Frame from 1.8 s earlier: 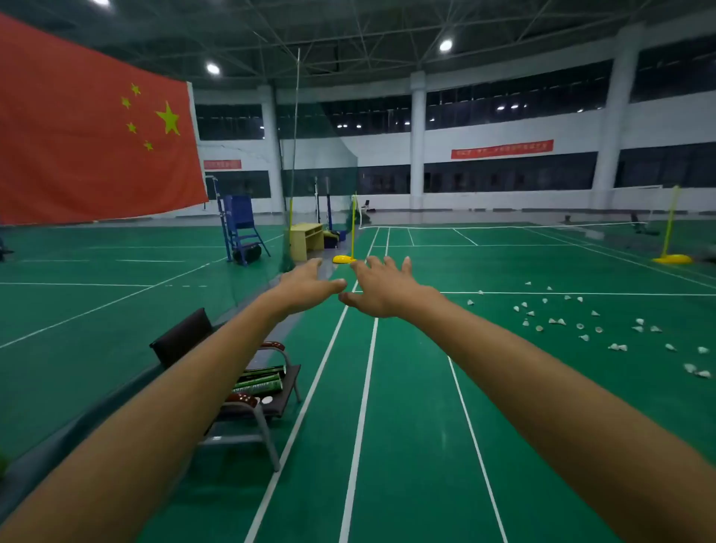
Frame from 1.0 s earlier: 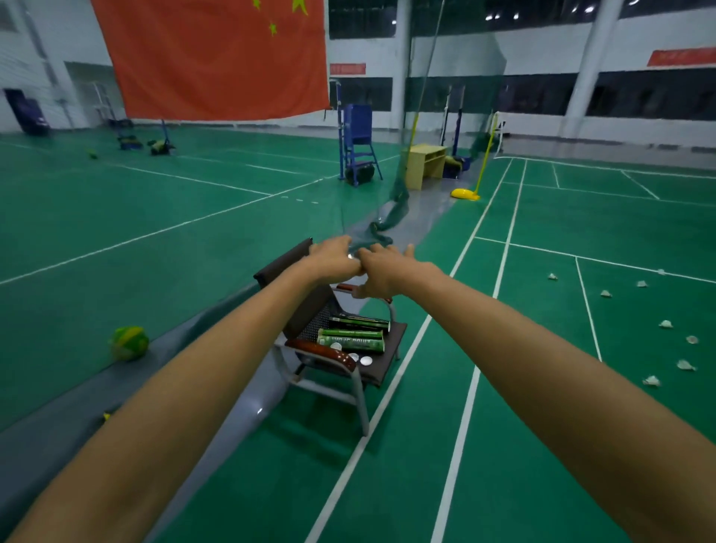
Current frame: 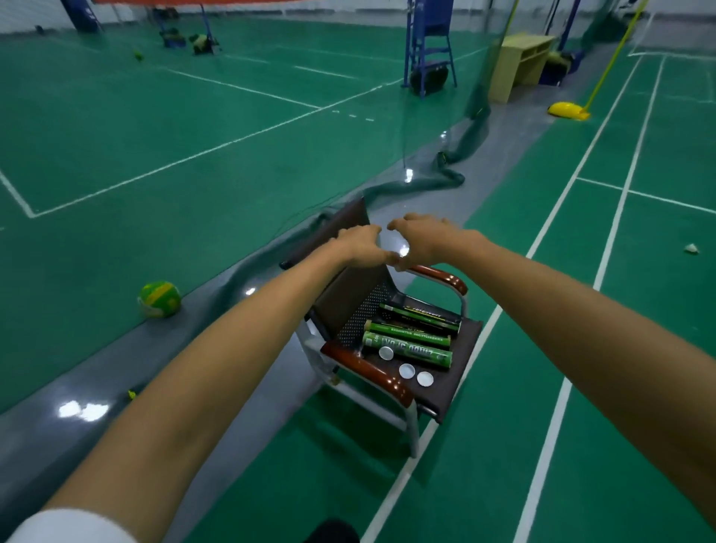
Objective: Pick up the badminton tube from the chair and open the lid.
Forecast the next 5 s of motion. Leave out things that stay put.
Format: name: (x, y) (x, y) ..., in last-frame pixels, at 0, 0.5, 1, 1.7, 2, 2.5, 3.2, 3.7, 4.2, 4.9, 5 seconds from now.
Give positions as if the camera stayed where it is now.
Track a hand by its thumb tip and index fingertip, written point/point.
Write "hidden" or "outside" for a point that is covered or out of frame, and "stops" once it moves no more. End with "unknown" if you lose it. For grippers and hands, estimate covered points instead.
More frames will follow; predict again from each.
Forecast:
green and black shuttlecock tube: (407, 350) (407, 350) (407, 350) (407, 350) (408, 351) (409, 349) (416, 328) (457, 262) (575, 211) outside outside
left hand: (408, 260)/(376, 231) (369, 257)/(368, 251) (372, 305)/(368, 298) (387, 343)/(383, 335) (377, 351)/(379, 340) (376, 345)/(377, 333) (380, 321)/(381, 310) (477, 265)/(486, 239) (595, 213)/(602, 174) outside outside
right hand: (393, 269)/(390, 225) (366, 268)/(368, 246) (378, 309)/(383, 295) (401, 350)/(403, 339) (397, 356)/(398, 342) (401, 348)/(400, 341) (407, 329)/(409, 324) unknown

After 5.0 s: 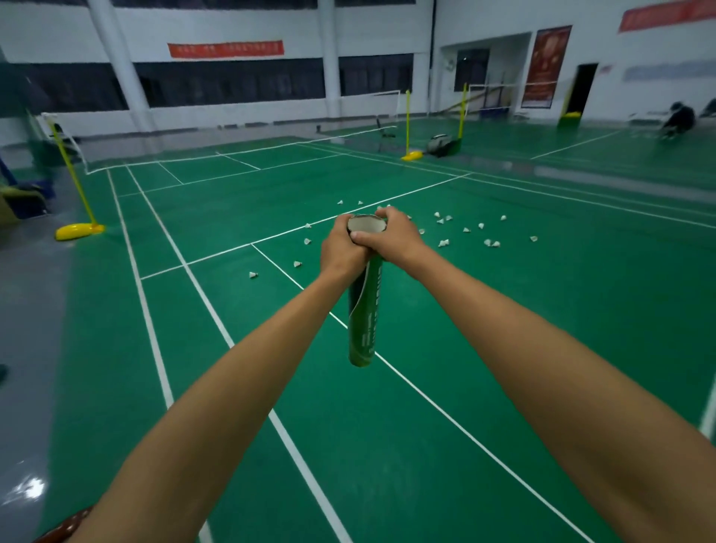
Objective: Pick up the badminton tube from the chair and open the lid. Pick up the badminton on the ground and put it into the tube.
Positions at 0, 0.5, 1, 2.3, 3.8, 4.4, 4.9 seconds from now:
green and black shuttlecock tube: (364, 291) (414, 241) (431, 202) (440, 175) (518, 250) (511, 292) (508, 291)
left hand: (371, 245)/(362, 225) (424, 189)/(414, 185) (453, 168)/(438, 160) (455, 169)/(451, 164) (521, 263)/(527, 261) (521, 304)/(530, 302) (516, 305)/(526, 301)
right hand: (352, 235)/(375, 215) (419, 177)/(428, 178) (452, 165)/(463, 152) (457, 175)/(461, 170) (523, 264)/(532, 266) (522, 316)/(528, 318) (520, 323)/(527, 326)

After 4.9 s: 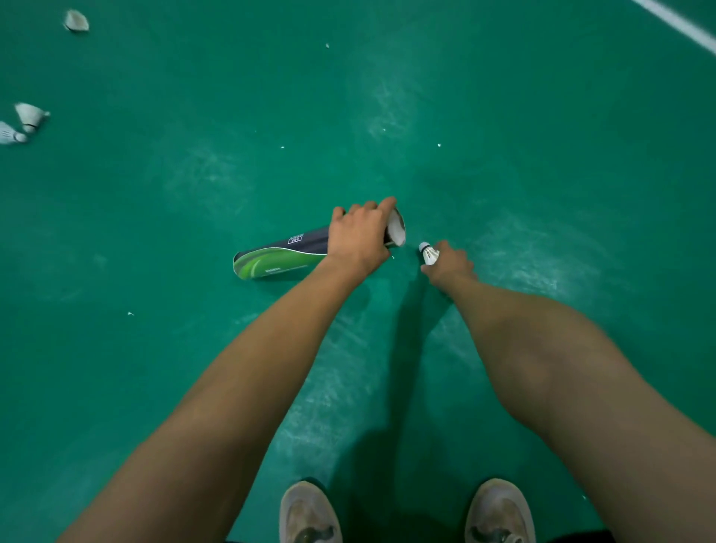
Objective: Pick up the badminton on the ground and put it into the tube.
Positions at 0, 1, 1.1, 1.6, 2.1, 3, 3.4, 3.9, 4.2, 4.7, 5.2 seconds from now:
green and black shuttlecock tube: (319, 245) outside outside hidden hidden hidden hidden hidden outside outside outside
white feather shuttlecock: (428, 253) outside hidden hidden hidden hidden hidden hidden hidden hidden hidden
left hand: (380, 248)/(385, 203) outside outside unknown
right hand: (421, 268)/(435, 252) outside unknown

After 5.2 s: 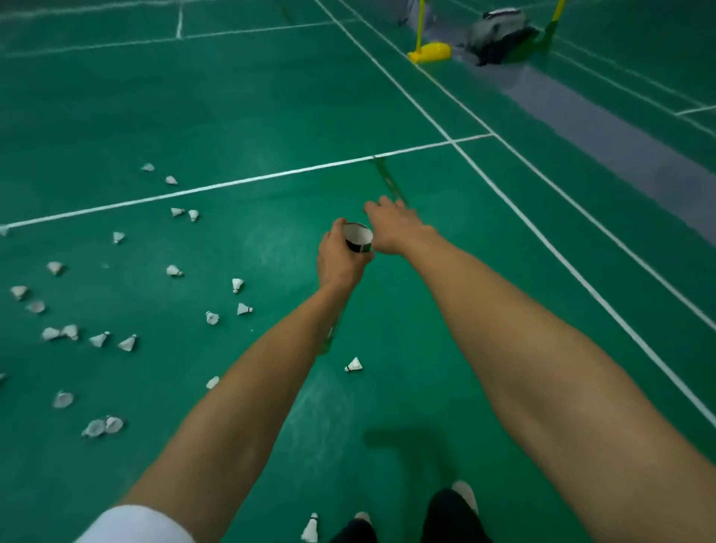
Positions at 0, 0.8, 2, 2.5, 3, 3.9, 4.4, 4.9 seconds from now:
green and black shuttlecock tube: (339, 291) (320, 411) outside outside outside (345, 409) (343, 394) (341, 403)
white feather shuttlecock: (310, 528) hidden (309, 536) outside (309, 537) hidden hidden hidden
left hand: (374, 255)/(349, 228) (321, 361)/(277, 368) outside outside (332, 518)/(322, 540) (348, 375)/(332, 374) (349, 364)/(333, 361) (347, 376)/(331, 373)
right hand: (375, 242)/(373, 214) (301, 342)/(271, 340) (330, 528)/(312, 529) (314, 535)/(311, 536) (330, 525)/(327, 524) (336, 368)/(347, 375) (356, 366)/(356, 365) (351, 375)/(352, 373)

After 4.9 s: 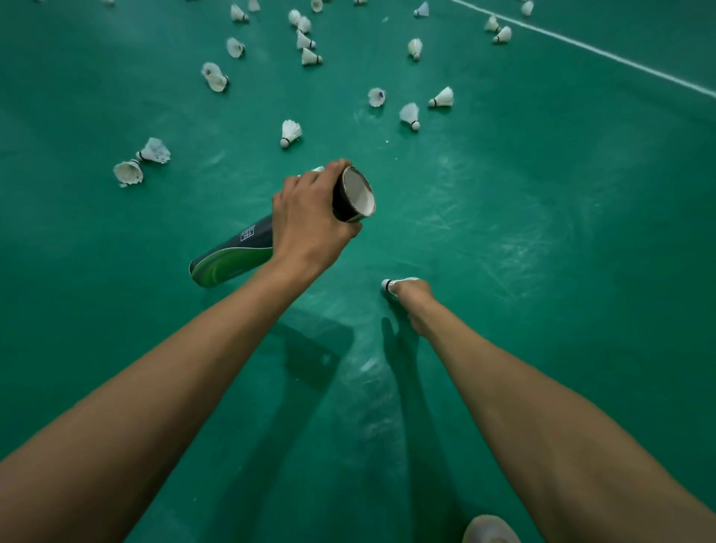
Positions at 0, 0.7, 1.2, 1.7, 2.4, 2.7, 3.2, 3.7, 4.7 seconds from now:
green and black shuttlecock tube: (280, 233) (198, 200) (103, 214) (116, 208) (136, 173) (149, 155) (217, 136) (164, 138) (87, 123)
white feather shuttlecock: (397, 288) (251, 126) (175, 113) hidden hidden hidden hidden hidden hidden
white feather shuttlecock: (318, 170) (318, 170) (318, 170) (318, 170) (318, 170) (318, 170) (306, 180) (263, 55) (149, 65)
left hand: (357, 224)/(341, 167) (257, 194)/(215, 139) (171, 143)/(133, 85) (217, 194)/(188, 124) (213, 166)/(193, 116) (228, 162)/(206, 111) (279, 134)/(261, 89) (228, 120)/(209, 73) (137, 74)/(95, 29)
right hand: (385, 285)/(392, 291) (280, 122)/(257, 94) (168, 158)/(148, 135) (191, 191)/(183, 192) (292, 183)/(290, 184) (299, 177)/(296, 179) (302, 172)/(309, 175) (269, 56)/(260, 52) outside/(131, 60)

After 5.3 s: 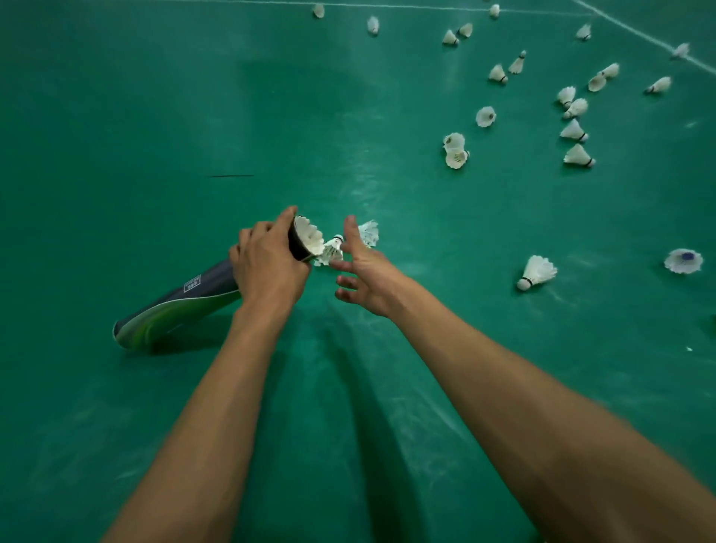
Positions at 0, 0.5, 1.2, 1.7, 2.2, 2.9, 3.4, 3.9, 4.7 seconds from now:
green and black shuttlecock tube: (215, 288) (196, 305) (203, 305) (227, 283) (236, 291) (258, 268) (245, 205) (325, 164) (328, 146)
white feather shuttlecock: (309, 236) (277, 259) (271, 257) (292, 241) (296, 252) hidden hidden hidden hidden
white feather shuttlecock: (330, 252) (330, 252) (330, 252) (330, 252) (319, 241) (269, 184) hidden hidden hidden
left hand: (305, 260)/(289, 207) (278, 286)/(260, 231) (278, 289)/(254, 230) (299, 272)/(277, 212) (307, 282)/(285, 225) (317, 220)/(267, 176) (301, 150)/(286, 128) (411, 138)/(395, 90) (389, 131)/(390, 101)
right hand: (344, 218)/(335, 248) (312, 280)/(339, 231) (311, 248)/(347, 233) (310, 261)/(334, 231) (330, 236)/(340, 243) (292, 189)/(302, 163) (295, 128)/(295, 152) (367, 83)/(377, 135) (371, 80)/(368, 125)

